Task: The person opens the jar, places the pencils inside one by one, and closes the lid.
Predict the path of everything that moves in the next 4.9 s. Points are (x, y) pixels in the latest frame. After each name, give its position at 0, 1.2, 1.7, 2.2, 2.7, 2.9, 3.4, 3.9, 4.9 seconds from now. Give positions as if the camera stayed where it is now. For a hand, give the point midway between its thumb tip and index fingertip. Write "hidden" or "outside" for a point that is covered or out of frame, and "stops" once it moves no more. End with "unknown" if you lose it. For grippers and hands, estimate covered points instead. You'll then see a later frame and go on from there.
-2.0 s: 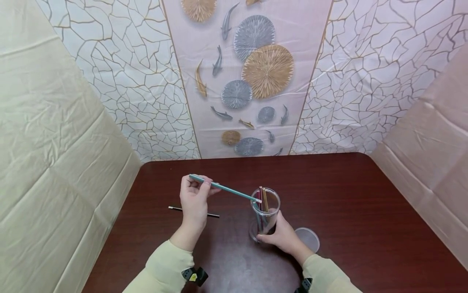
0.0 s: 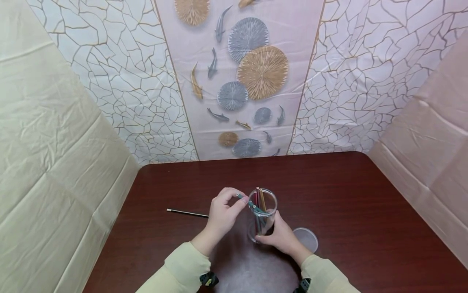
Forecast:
teal pencil: (253, 208) (257, 218) stops
black pencil: (192, 214) (192, 214) (192, 214) (192, 214) (192, 214) (192, 214) (192, 216) (194, 217) (208, 203)
left hand: (251, 198) (242, 193) (230, 195) (222, 207) (215, 211) (212, 214) (212, 217) (215, 216) (214, 189)

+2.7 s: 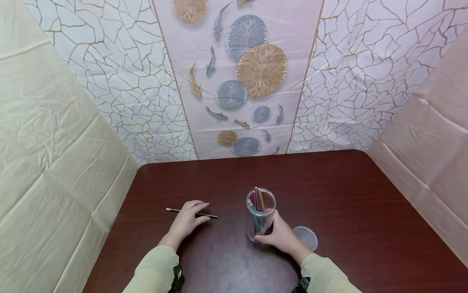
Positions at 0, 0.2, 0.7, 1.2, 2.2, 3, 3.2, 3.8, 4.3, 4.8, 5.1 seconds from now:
black pencil: (192, 213) (192, 213) (191, 216) (193, 217) (207, 203) (212, 190) (214, 186) (229, 189) (240, 195) (246, 198) (247, 200)
left hand: (214, 210) (211, 213) (211, 217) (214, 215) (213, 189) (202, 175) (199, 173) (217, 177) (231, 182) (237, 178) (237, 177)

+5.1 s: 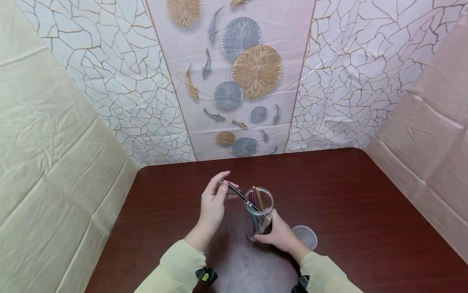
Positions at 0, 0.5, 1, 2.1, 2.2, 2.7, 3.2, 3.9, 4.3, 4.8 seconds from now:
black pencil: (245, 199) (251, 205) (255, 210) (258, 217) (258, 217) (258, 217) (258, 217) hidden hidden hidden
left hand: (234, 176) (243, 180) (247, 187) (238, 187) (239, 189) (248, 196) (256, 201) (265, 206) stops

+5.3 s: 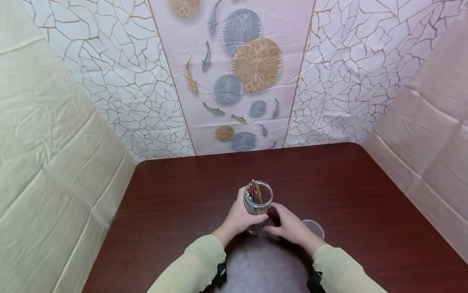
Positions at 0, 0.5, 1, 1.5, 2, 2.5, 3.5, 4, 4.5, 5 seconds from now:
round clear plastic lid: (311, 232) (311, 232) (310, 227) (306, 221) (300, 205) (286, 184) (257, 191) stops
right hand: (268, 215) (291, 212) (306, 225) (304, 217) (297, 202) (282, 181) (252, 192) (252, 196) (252, 191) (253, 191)

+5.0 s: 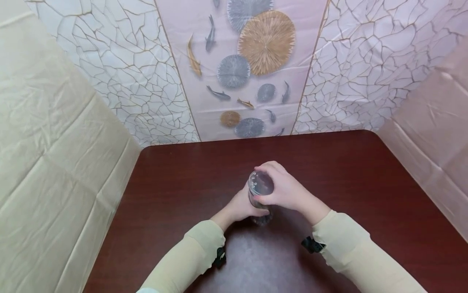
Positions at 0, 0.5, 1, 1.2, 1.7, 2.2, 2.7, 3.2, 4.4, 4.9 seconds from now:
round clear plastic lid: (262, 183) (266, 183) (266, 183) (266, 182) (265, 183) (265, 183) (266, 182) (267, 173) (275, 190) (271, 188)
right hand: (259, 183) (270, 176) (277, 172) (287, 175) (271, 183) (265, 183) (266, 181) (267, 173) (272, 190) (270, 186)

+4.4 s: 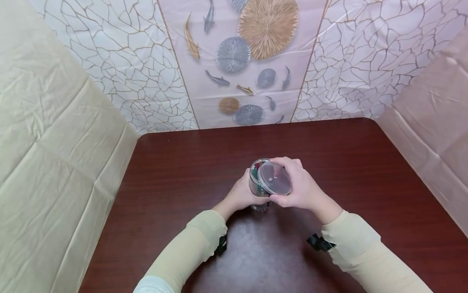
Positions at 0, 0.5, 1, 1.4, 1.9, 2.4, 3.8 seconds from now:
round clear plastic lid: (275, 178) (272, 176) (266, 172) stops
right hand: (273, 178) (270, 174) (267, 171) (265, 171) (265, 171) (265, 172) (280, 171)

